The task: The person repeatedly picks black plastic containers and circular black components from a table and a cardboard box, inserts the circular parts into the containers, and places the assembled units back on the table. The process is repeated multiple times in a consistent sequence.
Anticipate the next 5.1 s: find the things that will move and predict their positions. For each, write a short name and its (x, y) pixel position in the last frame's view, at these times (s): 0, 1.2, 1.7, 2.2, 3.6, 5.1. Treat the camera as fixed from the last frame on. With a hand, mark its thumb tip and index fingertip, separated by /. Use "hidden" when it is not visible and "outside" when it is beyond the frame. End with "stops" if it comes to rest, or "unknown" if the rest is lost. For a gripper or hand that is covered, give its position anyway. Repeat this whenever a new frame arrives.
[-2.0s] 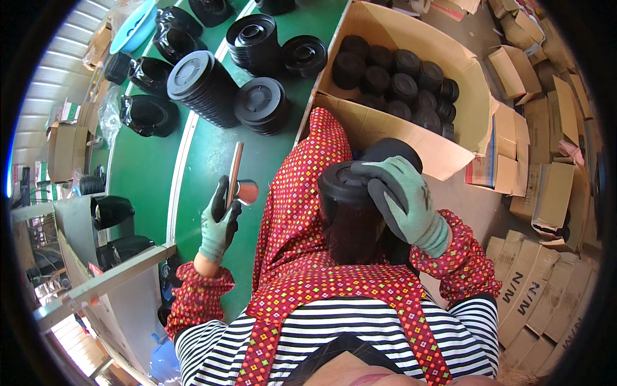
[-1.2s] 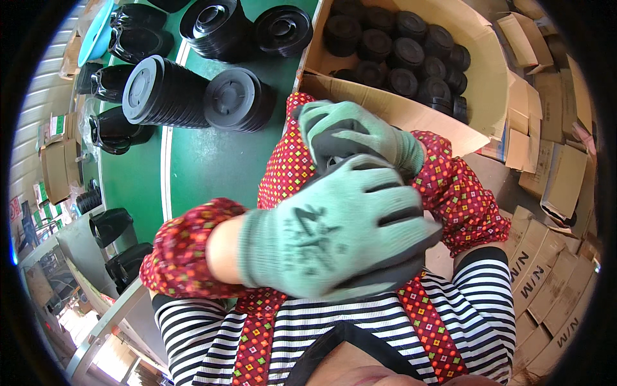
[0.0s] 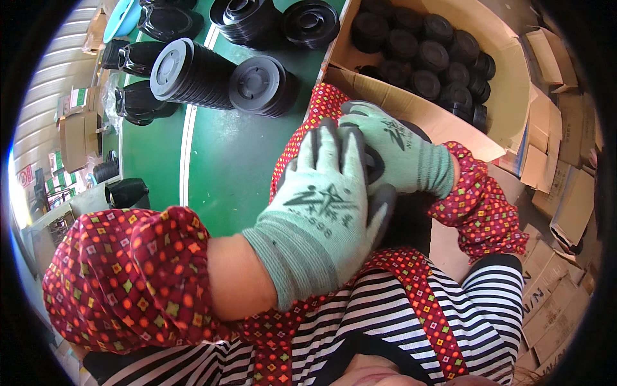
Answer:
metal T-handle wrench: hidden (348, 145) (266, 164) hidden (250, 182) (250, 182)
glossy black thermos jug: (397, 212) (353, 210) (359, 204) (238, 143) (139, 115) (139, 115)
glossy black thermos jug: (127, 193) (127, 193) (127, 193) (127, 193) (132, 175) (232, 200)
round black base cap: (256, 83) (256, 83) (256, 83) (256, 83) (256, 83) (280, 74)
left hand: (374, 194)/(346, 123) (317, 132)/(317, 123) (262, 185)/(247, 173) (224, 221)/(225, 200) (142, 167)/(131, 171) (235, 195)/(232, 169)
right hand: (347, 180)/(337, 140) (364, 185)/(373, 122) (380, 199)/(388, 159) (295, 137)/(289, 113) (280, 176)/(268, 144) (270, 97)/(259, 53)

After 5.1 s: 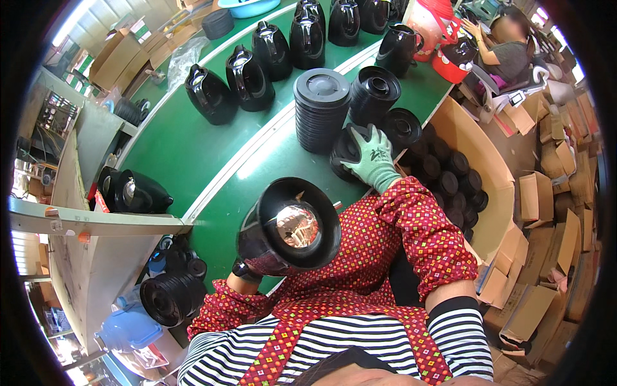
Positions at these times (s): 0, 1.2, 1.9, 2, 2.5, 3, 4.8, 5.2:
glossy black thermos jug: (286, 230) (390, 245) (407, 256) (404, 264) (418, 267) (420, 268) (392, 276) (400, 270)
round black base cap: (353, 150) (431, 255) (436, 260) (430, 269) (444, 266) (435, 264) hidden hidden
left hand: (281, 228)/(286, 203) (344, 227)/(343, 198) (355, 242)/(351, 198) (357, 245)/(354, 200) (367, 257)/(367, 212) (379, 236)/(395, 212) (369, 234)/(393, 197) (354, 293)/(392, 265)
right hand: (340, 163)/(352, 125) (444, 235)/(421, 211) (469, 216)/(419, 211) (466, 213)/(416, 207) (463, 247)/(435, 221) (456, 231)/(428, 215) (384, 284)/(418, 243) (390, 298)/(397, 269)

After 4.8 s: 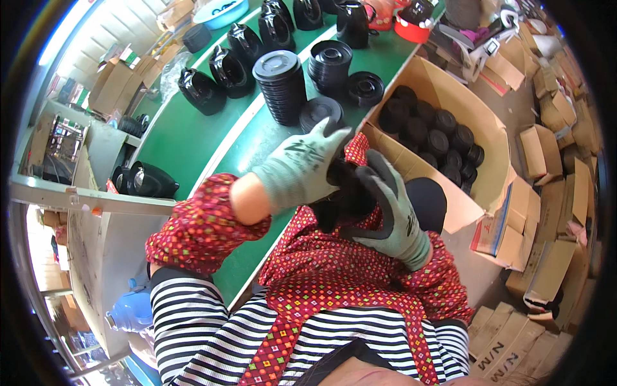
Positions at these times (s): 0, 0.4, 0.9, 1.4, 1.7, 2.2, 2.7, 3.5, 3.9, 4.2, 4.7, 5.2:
metal T-handle wrench: hidden hidden hidden (292, 181) (291, 182) (381, 135) (395, 145) (389, 161) (389, 162) (390, 162) (384, 166) (395, 160)
glossy black thermos jug: (342, 198) (357, 200) (350, 188) (396, 215) (377, 227) (389, 179) (370, 170) (397, 194) (413, 203) (375, 213) (368, 208) (371, 216)
round black base cap: hidden hidden hidden (416, 175) (385, 198) (388, 170) (371, 168) (390, 180) (405, 173) (373, 196) (366, 202) (375, 198)
left hand: (329, 173)/(345, 135) (324, 233)/(355, 199) (341, 225)/(349, 185) (288, 210)/(280, 167) (275, 198)/(277, 174) (340, 171)/(358, 130) (426, 219)/(436, 199) (360, 187)/(363, 202) (407, 177)/(394, 134) (373, 171)/(374, 151) (356, 191)/(368, 175) (378, 171)/(381, 163)
right hand: (352, 220)/(368, 166) (364, 238)/(360, 202) (391, 213)/(413, 162) (410, 185)/(414, 173) (390, 216)/(394, 195) (399, 163)/(392, 134) (375, 165)/(364, 156) (384, 193)/(388, 168) (383, 188)/(378, 157) (365, 191)/(378, 164) (381, 187)/(393, 169) (380, 186)/(401, 167)

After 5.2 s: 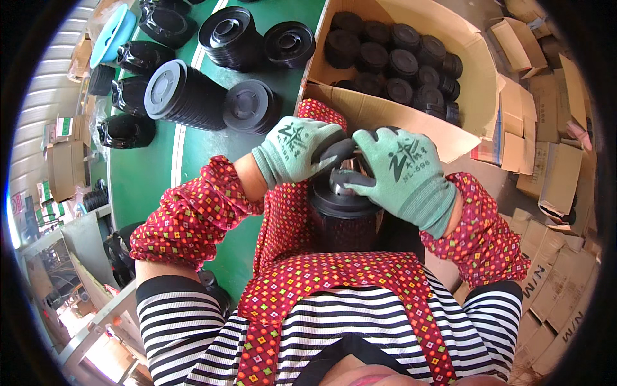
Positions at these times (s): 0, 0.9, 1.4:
metal T-handle wrench: (345, 172) (199, 244) (199, 244)
glossy black thermos jug: (345, 217) (335, 157) (152, 174)
round black base cap: (343, 193) (359, 75) hidden
left hand: (336, 156)/(337, 142) (286, 235)/(241, 188) (154, 190)/(160, 188)
right hand: (343, 180)/(363, 143) (393, 98)/(366, 82) (283, 167)/(275, 143)

